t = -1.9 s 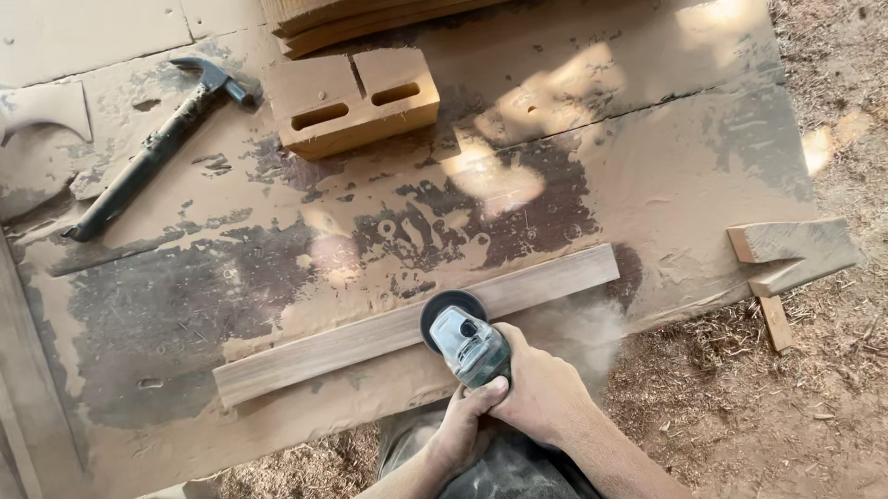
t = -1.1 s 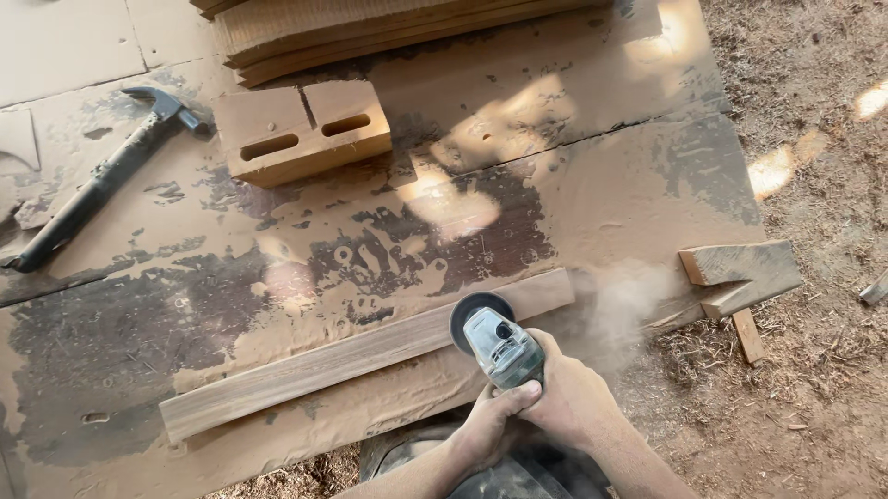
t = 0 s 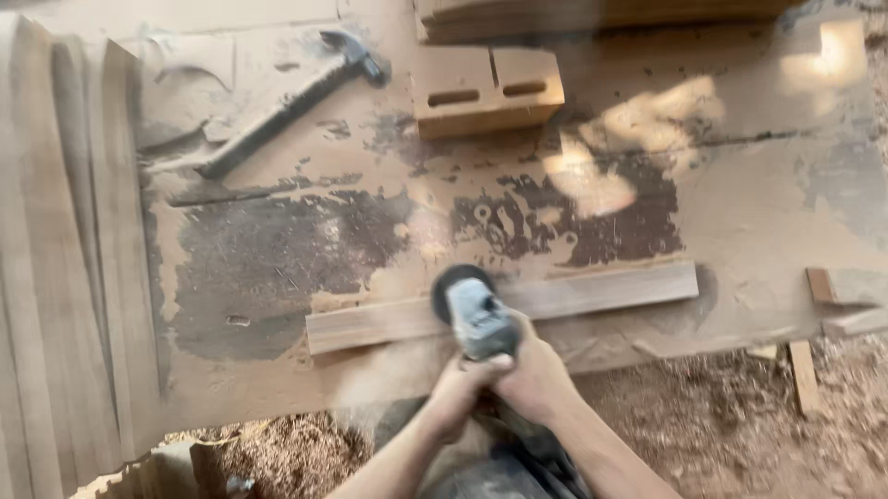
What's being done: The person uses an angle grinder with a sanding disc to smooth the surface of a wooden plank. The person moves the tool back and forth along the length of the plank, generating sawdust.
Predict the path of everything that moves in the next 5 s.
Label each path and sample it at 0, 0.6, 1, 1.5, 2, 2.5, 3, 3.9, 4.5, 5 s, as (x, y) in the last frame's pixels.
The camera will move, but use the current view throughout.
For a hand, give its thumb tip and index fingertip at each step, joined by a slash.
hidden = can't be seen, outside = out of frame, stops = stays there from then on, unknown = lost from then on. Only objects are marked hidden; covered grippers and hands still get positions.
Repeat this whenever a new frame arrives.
angle grinder with sanding disc: (484, 327) (548, 339) (596, 349) (640, 350) (683, 351) (706, 367) (683, 350) (591, 353) (494, 340) (397, 354)
left hand: (503, 361)/(504, 344) (565, 375)/(568, 363) (611, 379)/(608, 371) (657, 380)/(645, 372) (700, 385)/(683, 377) (721, 401)/(702, 394) (693, 382)/(679, 376) (604, 386)/(597, 380) (504, 374)/(506, 366) (412, 387)/(429, 377)
right hand: (482, 363)/(507, 307) (547, 383)/(574, 325) (595, 383)/(622, 335) (646, 385)/(667, 337) (687, 385)/(709, 344) (705, 400)/(731, 362) (687, 383)/(708, 348) (585, 389)/(615, 347) (481, 380)/(515, 333) (405, 396)/(434, 341)

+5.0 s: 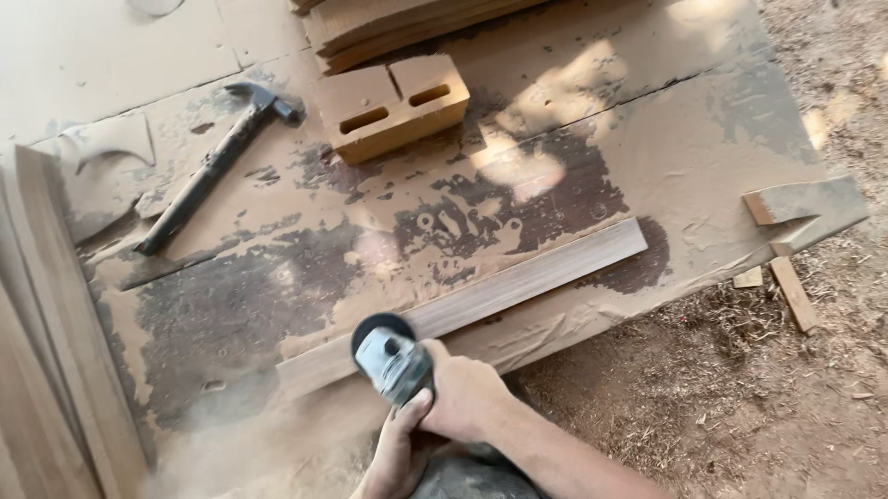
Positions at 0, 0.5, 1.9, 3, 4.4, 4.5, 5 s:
angle grinder with sanding disc: (400, 370) (490, 350) (608, 308) (461, 344) (634, 302) (623, 309) (638, 297)
left hand: (423, 396)/(438, 382) (513, 375)/(522, 364) (632, 332)/(626, 323) (481, 369)/(493, 358) (652, 329)/(645, 330) (643, 335)/(635, 334) (656, 322)/(644, 319)
right hand: (416, 406)/(429, 348) (503, 389)/(516, 329) (622, 339)/(629, 287) (484, 383)/(490, 330) (638, 329)/(656, 296) (632, 335)/(647, 302) (641, 322)/(661, 291)

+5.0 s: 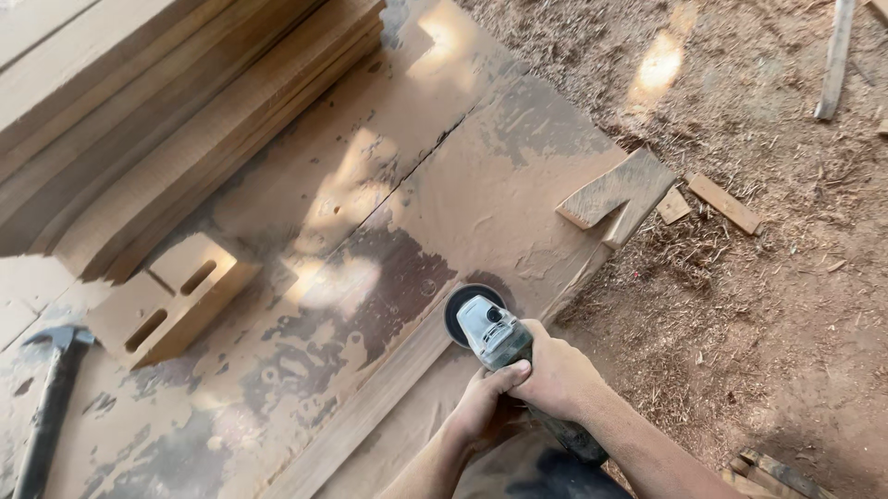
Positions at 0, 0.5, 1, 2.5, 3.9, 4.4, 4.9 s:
angle grinder with sanding disc: (501, 341) (449, 396) (355, 484) (449, 365) (473, 366) (457, 363) (340, 442)
left hand: (521, 364)/(527, 350) (470, 421)/(480, 404) outside/(400, 481) (474, 385)/(487, 371) (492, 393)/(500, 381) (475, 392)/(482, 380) (361, 454)/(387, 416)
right hand: (501, 376)/(522, 322) (448, 440)/(466, 379) outside/(377, 469) (468, 404)/(473, 347) (478, 400)/(496, 347) (462, 395)/(483, 348) (353, 491)/(365, 420)

